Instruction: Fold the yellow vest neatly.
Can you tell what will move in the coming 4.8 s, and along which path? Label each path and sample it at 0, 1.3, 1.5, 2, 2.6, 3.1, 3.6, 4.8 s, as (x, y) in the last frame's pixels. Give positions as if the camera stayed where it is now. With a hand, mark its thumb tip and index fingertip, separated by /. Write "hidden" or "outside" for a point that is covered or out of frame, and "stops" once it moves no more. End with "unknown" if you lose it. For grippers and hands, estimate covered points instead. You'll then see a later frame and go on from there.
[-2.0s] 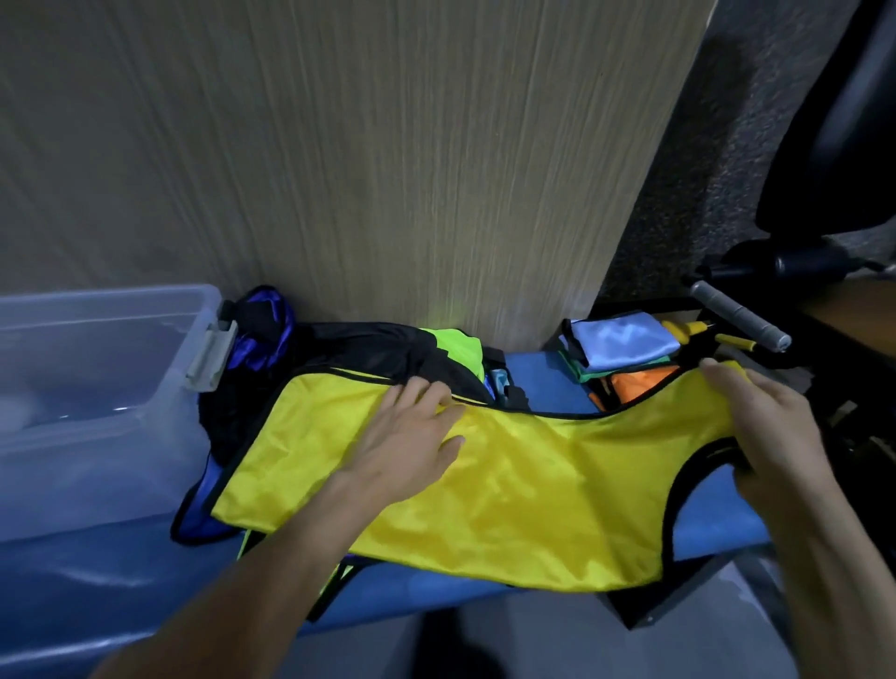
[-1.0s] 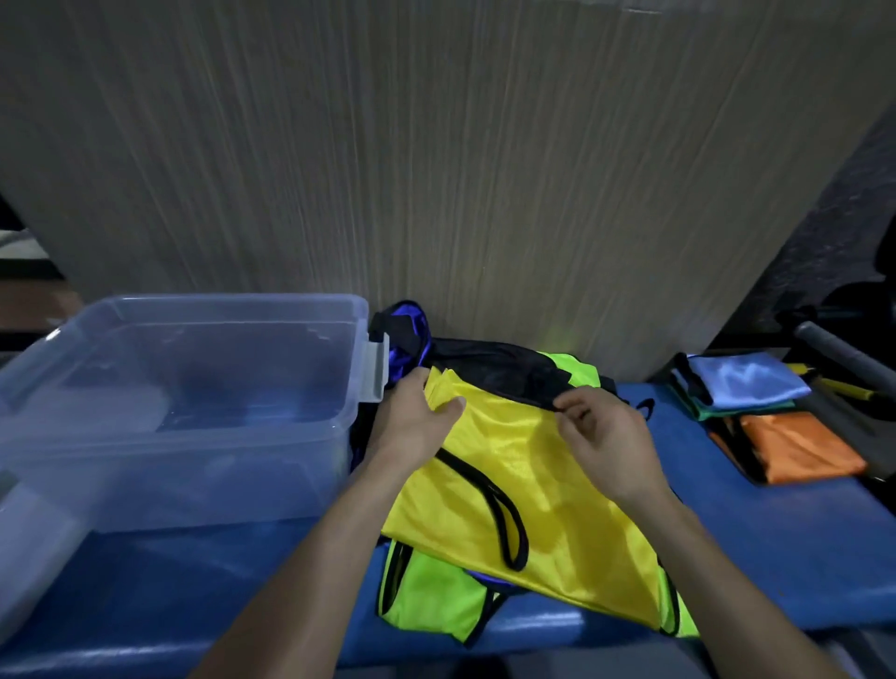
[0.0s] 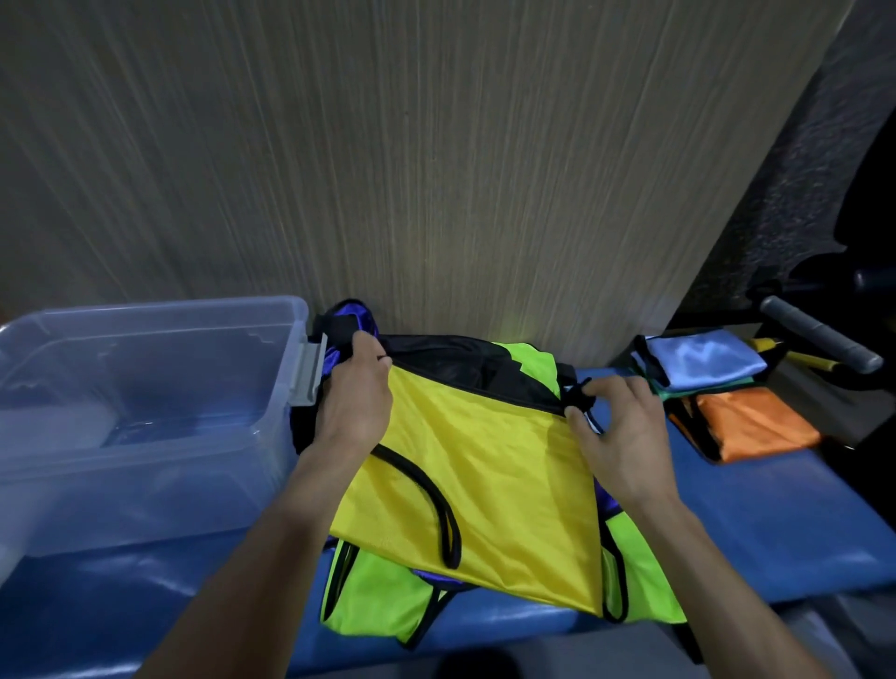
yellow vest: (473, 483) (476, 484) (475, 483) (511, 492) (533, 496) (458, 486) (461, 490) (464, 490)
left hand: (377, 354)/(377, 361) (513, 485)/(497, 407) (510, 483)/(494, 407) (582, 500)/(557, 421) (498, 447)/(507, 438) (440, 416)/(431, 440) (427, 423)/(421, 399) (445, 598)/(447, 552)
right hand: (571, 411)/(587, 395) (559, 411)/(583, 442) (562, 416)/(581, 439) (595, 456)/(583, 447) (595, 451)/(583, 435) (424, 517)/(431, 446) (492, 593)/(487, 559) (515, 581)/(492, 544)

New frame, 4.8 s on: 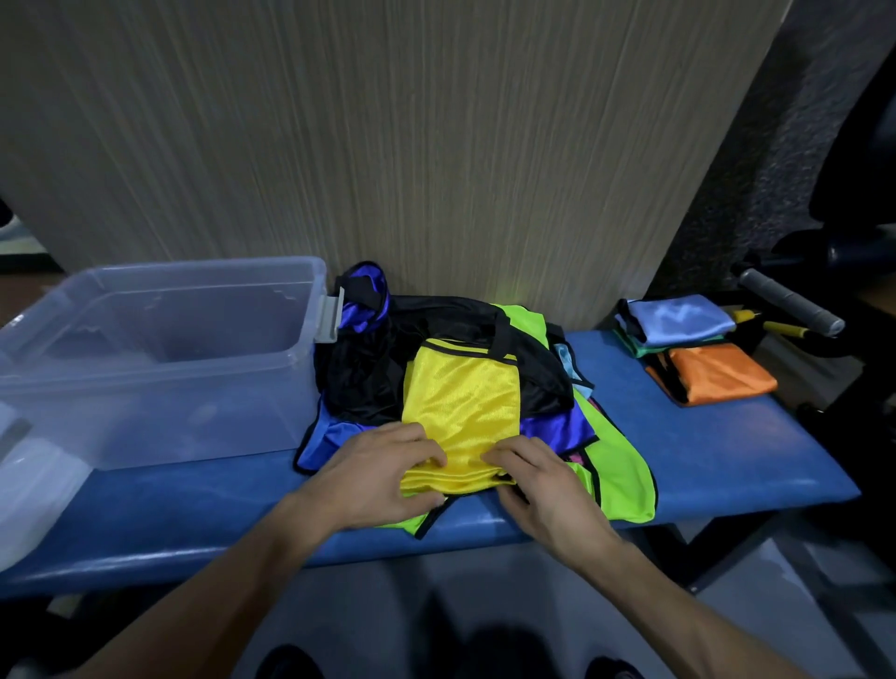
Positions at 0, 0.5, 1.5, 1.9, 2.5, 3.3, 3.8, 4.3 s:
yellow vest: (462, 416) (488, 381) (480, 394) (478, 397) stops
left hand: (445, 495)/(447, 465) (453, 403)/(444, 405) (504, 469)/(505, 448) (503, 470)/(501, 451) (514, 482)/(516, 466) (496, 456)/(505, 456) (491, 453)/(499, 455) (502, 471)/(510, 470)
right hand: (504, 489)/(485, 459) (541, 356)/(540, 355) (504, 541)/(518, 475) (538, 518)/(531, 502) (527, 505)/(530, 466) (518, 482)/(522, 455) (513, 469)/(518, 450) (528, 499)/(525, 459)

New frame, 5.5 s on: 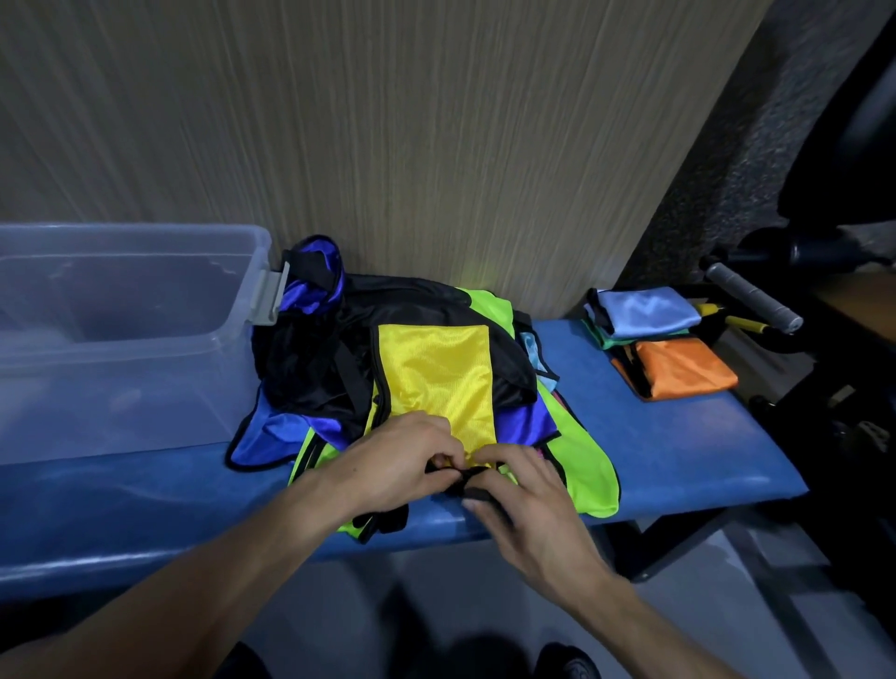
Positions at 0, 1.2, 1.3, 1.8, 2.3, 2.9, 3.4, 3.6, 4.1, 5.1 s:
yellow vest: (435, 392) (427, 397) (427, 397) (432, 397) (430, 397) (429, 392) (430, 403) (441, 425) (459, 432) (447, 429)
left hand: (463, 473)/(463, 474) (406, 543)/(380, 510) (405, 529)/(388, 509) (394, 478)/(399, 471) (391, 420)/(391, 417) (404, 467)/(404, 430) (391, 448)/(388, 400) (390, 429)/(386, 393) (418, 410)/(417, 387) (392, 402)/(405, 389)
right hand: (468, 492)/(468, 484) (455, 503)/(440, 448) (453, 502)/(436, 445) (452, 506)/(427, 450) (458, 499)/(428, 438) (467, 459)/(447, 428) (467, 427)/(456, 419) (480, 420)/(467, 418) (500, 402)/(503, 420) (496, 390)/(496, 401)

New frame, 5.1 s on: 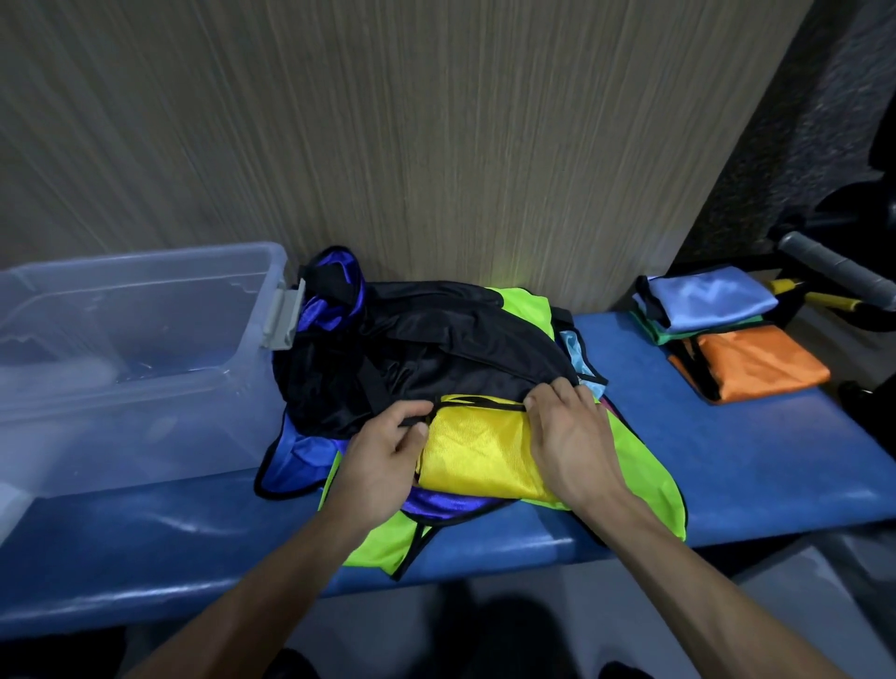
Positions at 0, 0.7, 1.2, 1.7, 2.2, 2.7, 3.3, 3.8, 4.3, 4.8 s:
yellow vest: (483, 448) (487, 447) (486, 444) (485, 439) (484, 440) (500, 444) (497, 443) (491, 440) (492, 439) (638, 429)
left hand: (421, 422)/(435, 407) (444, 392)/(449, 400) (434, 377)/(453, 384) (443, 390)/(428, 390) (446, 408)/(437, 396) (475, 433)/(488, 398) (465, 438)/(470, 387) (461, 446)/(462, 389) (460, 398)/(463, 370) (591, 392)/(615, 382)
right hand: (536, 402)/(537, 413) (534, 401)/(535, 414) (534, 394)/(532, 413) (534, 389)/(538, 406) (538, 391)/(541, 403) (539, 386)/(554, 397) (541, 395)/(564, 445) (535, 388)/(566, 432) (514, 382)/(554, 402) (651, 355)/(681, 369)

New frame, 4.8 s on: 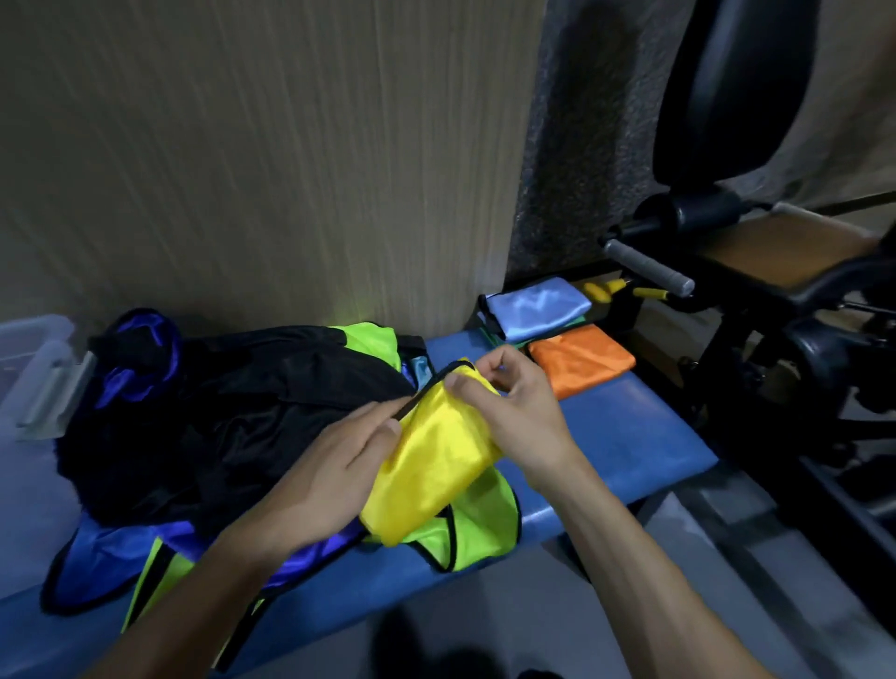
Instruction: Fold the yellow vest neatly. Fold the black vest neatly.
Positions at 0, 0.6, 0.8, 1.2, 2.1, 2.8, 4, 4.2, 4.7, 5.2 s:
yellow vest: (431, 451) (596, 334) (582, 340) (574, 344) stops
black vest: (231, 423) (231, 423) (231, 423) (231, 423) (231, 423) (253, 409) (345, 426) (336, 441) (319, 494) (319, 496)
left hand: (396, 422)/(428, 405) (553, 315)/(561, 327) (543, 322)/(543, 338) (554, 346)/(547, 340) (287, 452)/(294, 444) (170, 446)/(192, 449) (292, 548)/(252, 414) (219, 472)/(231, 447) (244, 524)/(195, 474) (199, 588)/(176, 513)
right hand: (446, 377)/(477, 384) (608, 320)/(644, 302) (580, 341)/(613, 315) (570, 343)/(570, 316) (438, 422)/(439, 397) (359, 343)/(358, 361) (335, 313)/(301, 314) (374, 281)/(335, 303) (302, 458)/(326, 467) (267, 461)/(300, 475)

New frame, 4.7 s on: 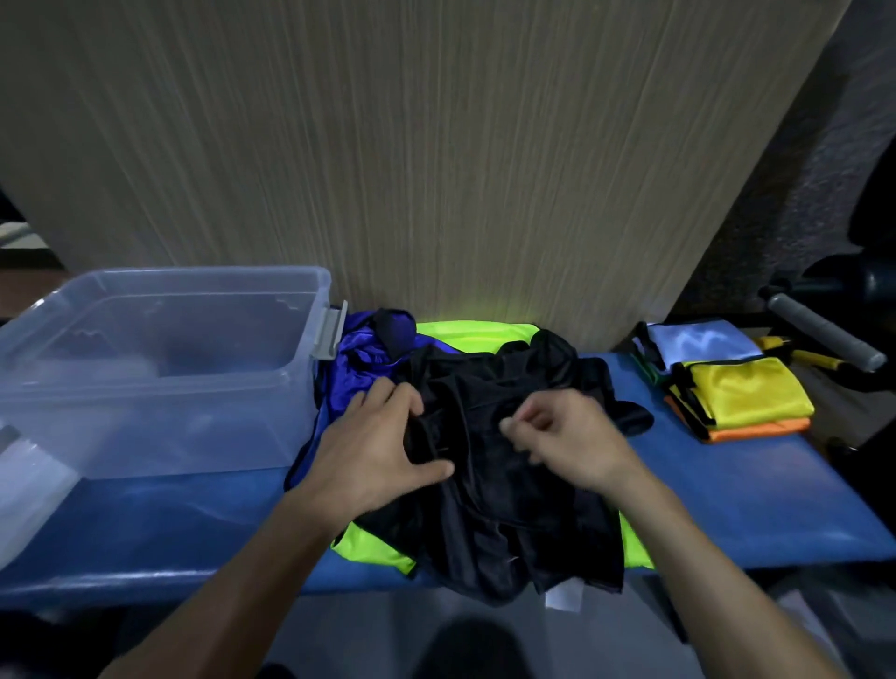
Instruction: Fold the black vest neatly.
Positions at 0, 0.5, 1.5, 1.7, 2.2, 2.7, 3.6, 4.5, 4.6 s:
black vest: (497, 462) (489, 465) (473, 455) (461, 459) (469, 442) (409, 490) (446, 505) (371, 507) (354, 510)
left hand: (459, 466)/(425, 415) (398, 508)/(385, 443) (267, 365)/(283, 394) (261, 359)/(280, 390) outside (392, 26)/(384, 133) (402, 262)/(460, 221) (351, 136)/(389, 116) (366, 164)/(423, 139)
right hand: (500, 426)/(518, 440) (478, 420)/(503, 439) (444, 472)/(450, 439) (455, 420)/(455, 430) (557, 13)/(577, 103) outside/(465, 94) (469, 241)/(430, 221) (490, 268)/(464, 213) (488, 274)/(457, 240)

